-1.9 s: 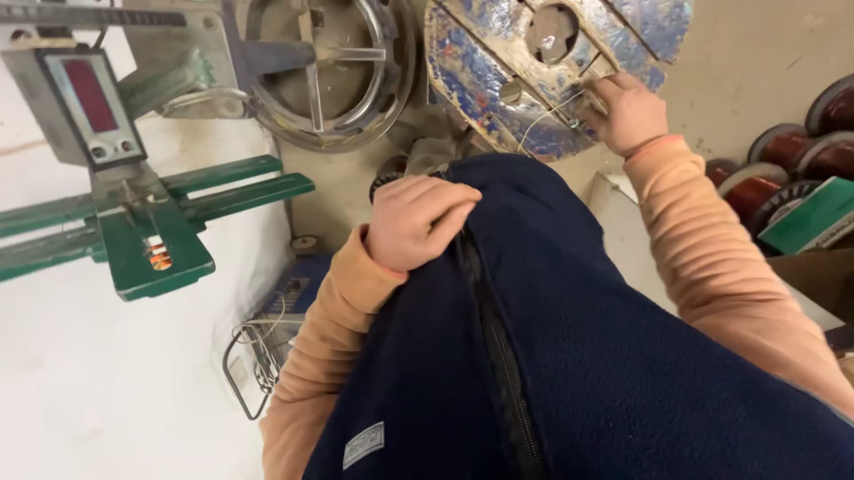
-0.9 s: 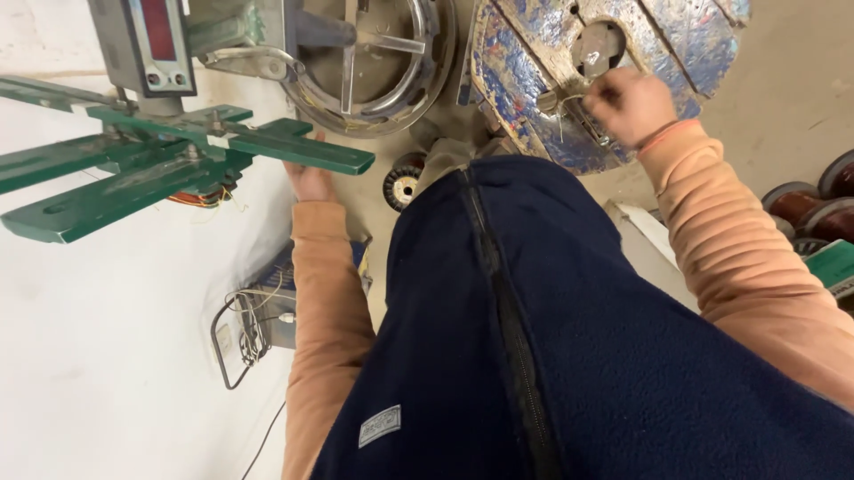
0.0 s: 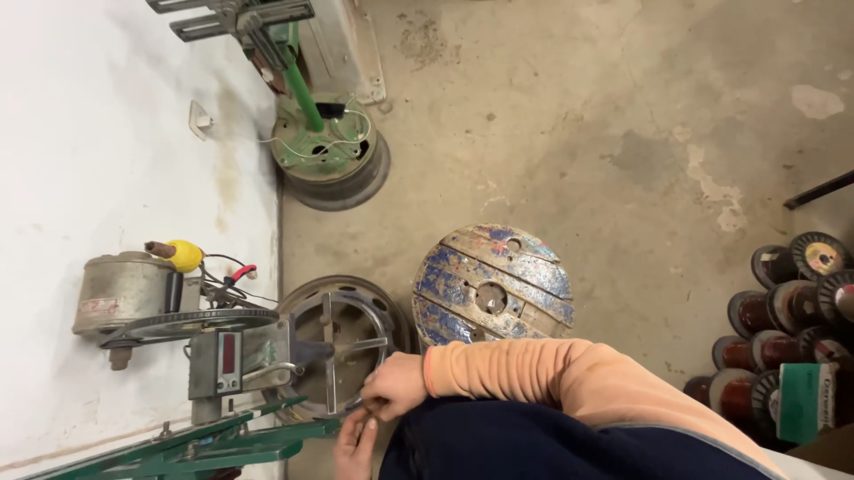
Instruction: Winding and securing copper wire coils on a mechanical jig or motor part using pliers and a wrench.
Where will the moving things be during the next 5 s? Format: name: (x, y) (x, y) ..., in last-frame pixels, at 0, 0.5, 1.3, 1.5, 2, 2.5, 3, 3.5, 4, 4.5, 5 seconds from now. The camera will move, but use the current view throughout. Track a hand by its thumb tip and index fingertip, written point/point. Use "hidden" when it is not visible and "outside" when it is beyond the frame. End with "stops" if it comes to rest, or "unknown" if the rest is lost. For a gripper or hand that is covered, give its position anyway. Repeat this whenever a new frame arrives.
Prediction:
green winding jig with copper coils: (194, 453) (268, 394) (221, 446) (221, 446) (221, 446) (221, 446) (221, 446) (221, 446) (229, 469) (266, 451) (272, 437)
thin yellow wire sleeve: (360, 411) (364, 432) (370, 471) (363, 467) (344, 457) (350, 461) (357, 451) (373, 442) outside outside outside
left hand: (371, 419)/(368, 407) (382, 421)/(386, 417) (326, 434)/(337, 425) (321, 443)/(337, 449) (308, 435)/(338, 414) (317, 434)/(343, 419) (365, 452)/(367, 441) (361, 454)/(369, 446) outside outside outside
right hand: (381, 416)/(379, 406) (375, 372)/(371, 378) (369, 400)/(360, 388) (439, 320)/(444, 320) (491, 297)/(479, 282) (483, 300)/(470, 282) (472, 291)/(460, 272) (400, 364)/(391, 358) outside/(281, 471) (346, 473)/(322, 457) (350, 455)/(327, 439)

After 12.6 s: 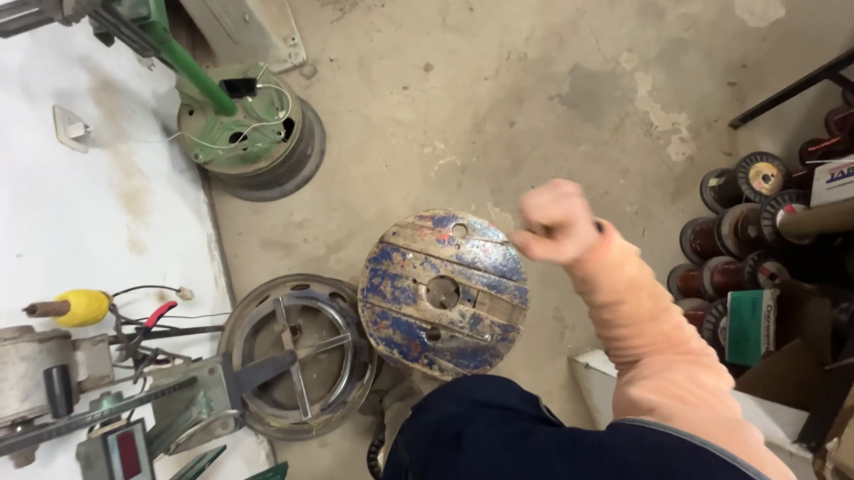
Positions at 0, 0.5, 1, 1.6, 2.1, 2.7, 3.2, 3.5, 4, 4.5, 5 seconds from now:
green winding jig with copper coils: hidden hidden hidden (202, 473) (207, 463) (237, 456) (229, 457) outside (216, 477) (217, 465) (223, 458)
thin copper wire strand: hidden hidden hidden hidden hidden hidden outside (294, 457) (296, 454) (284, 451) (285, 449)
right hand: (508, 231)/(541, 232) (419, 305)/(419, 261) (460, 274)/(466, 265) (494, 246)/(494, 234) (472, 247)/(482, 240) (431, 337)/(419, 339) (321, 478)/(313, 476) (320, 460)/(325, 455) (314, 452)/(331, 458) (310, 447)/(324, 450) (305, 431)/(327, 435)

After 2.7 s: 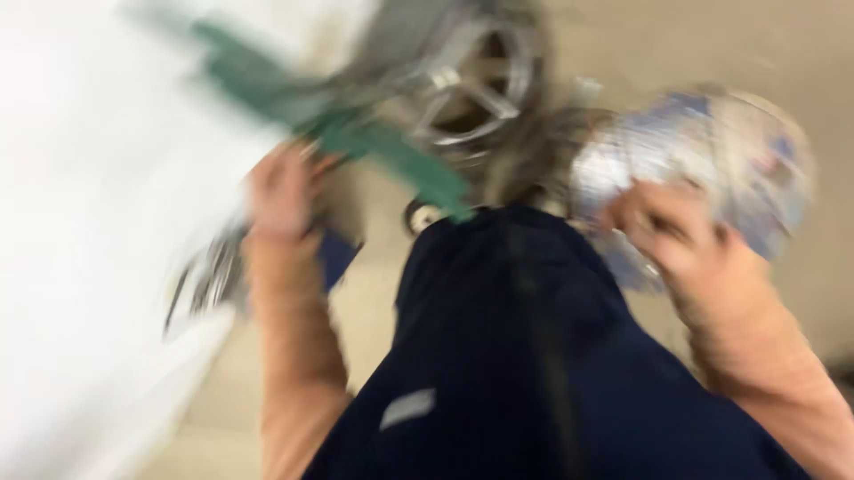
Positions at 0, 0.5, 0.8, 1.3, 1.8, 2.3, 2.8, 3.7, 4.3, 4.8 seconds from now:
green winding jig with copper coils: (314, 113) (334, 112) (305, 117) (313, 116) (322, 107) (325, 105) (314, 112) (334, 120) stops
thin yellow wire sleeve: (286, 134) (303, 142) (291, 152) (296, 151) (304, 145) (306, 147) (301, 150) (307, 152) (321, 152) (314, 152)
thin copper wire strand: hidden (394, 215) (387, 180) (386, 178) (376, 164) (376, 162) (368, 162) (368, 172) (357, 176) (352, 174)
left hand: (301, 155)/(310, 173) (307, 152)/(310, 167) (305, 162)/(297, 182) (310, 157)/(299, 176) (314, 157)/(304, 161) (324, 158)/(310, 165) (319, 158)/(310, 163) (323, 154)/(276, 130) (314, 151)/(284, 128) (315, 151)/(282, 128)
right hand: (616, 234)/(608, 224) (412, 227)/(407, 218) (418, 212)/(423, 212) (412, 198)/(420, 218) (410, 190)/(416, 204) (419, 172)/(427, 195) (411, 159)/(424, 185) (395, 170)/(409, 186) (363, 158)/(381, 178) (361, 156)/(377, 177)

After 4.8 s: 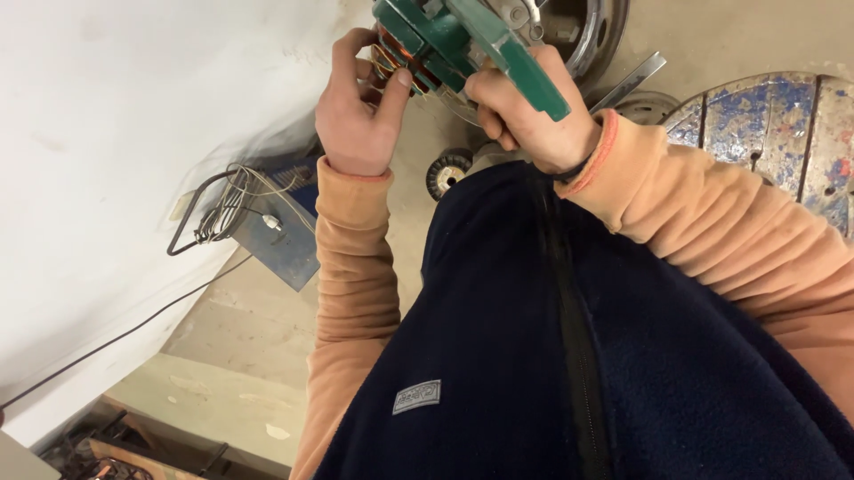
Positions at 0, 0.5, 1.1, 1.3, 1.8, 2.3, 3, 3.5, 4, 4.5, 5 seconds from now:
thin copper wire strand: (454, 104) (450, 104) (455, 101) (451, 100) (448, 99) (440, 106) (446, 100) (435, 89) (443, 94) (439, 102) (442, 105)
right hand: (471, 83)/(481, 112) (465, 91)/(485, 117) (473, 89)/(486, 119) (472, 95)/(484, 128) (467, 99)/(487, 130) (453, 87)/(469, 118) (470, 86)/(487, 125) (449, 84)/(465, 114) (460, 79)/(476, 113) (463, 96)/(481, 132) (467, 90)/(487, 125)

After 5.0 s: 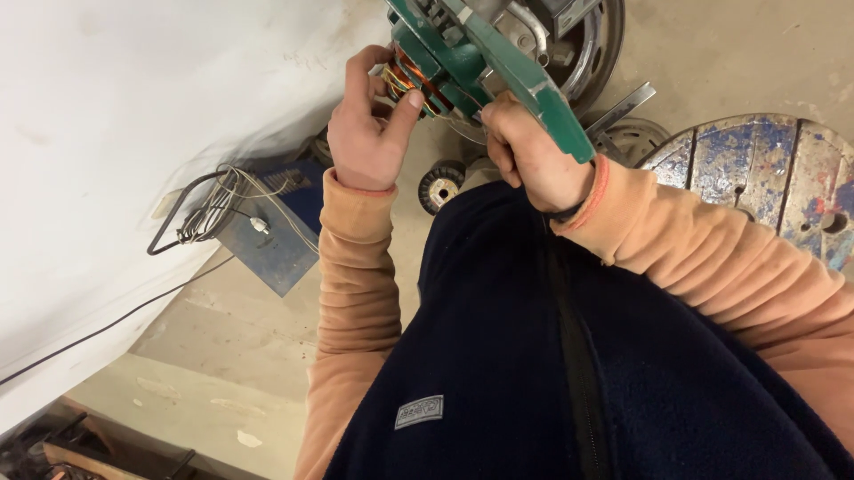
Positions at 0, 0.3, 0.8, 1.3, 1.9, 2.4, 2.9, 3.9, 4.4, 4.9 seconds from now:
green winding jig with copper coils: (447, 56) (446, 55) (433, 49) (432, 58) (432, 63) (433, 63) (432, 62) (431, 77) (436, 79) (430, 91)
thin yellow wire sleeve: (416, 96) (412, 95) (396, 87) (392, 90) (395, 98) (398, 98) (399, 100) (395, 109) (405, 113) (403, 126)
thin copper wire strand: (462, 124) (456, 124) (445, 114) (443, 116) (441, 113) (441, 125) (438, 129) (447, 145) (471, 165) (490, 179)
left hand: (416, 96)/(386, 52) (415, 95)/(385, 51) (409, 95)/(376, 53) (405, 99)/(372, 57) (400, 99)/(368, 58) (402, 101)/(370, 59) (402, 102)/(371, 63) (404, 115)/(374, 70) (408, 120)/(370, 72) (407, 138)/(397, 88)
right hand: (488, 111)/(505, 147) (482, 109)/(495, 141) (472, 121)/(481, 153) (469, 129)/(476, 161) (460, 122)/(462, 151) (462, 123)/(464, 153) (461, 125)/(465, 158) (467, 162)/(486, 198) (479, 191)/(504, 208) (506, 212)/(532, 218)

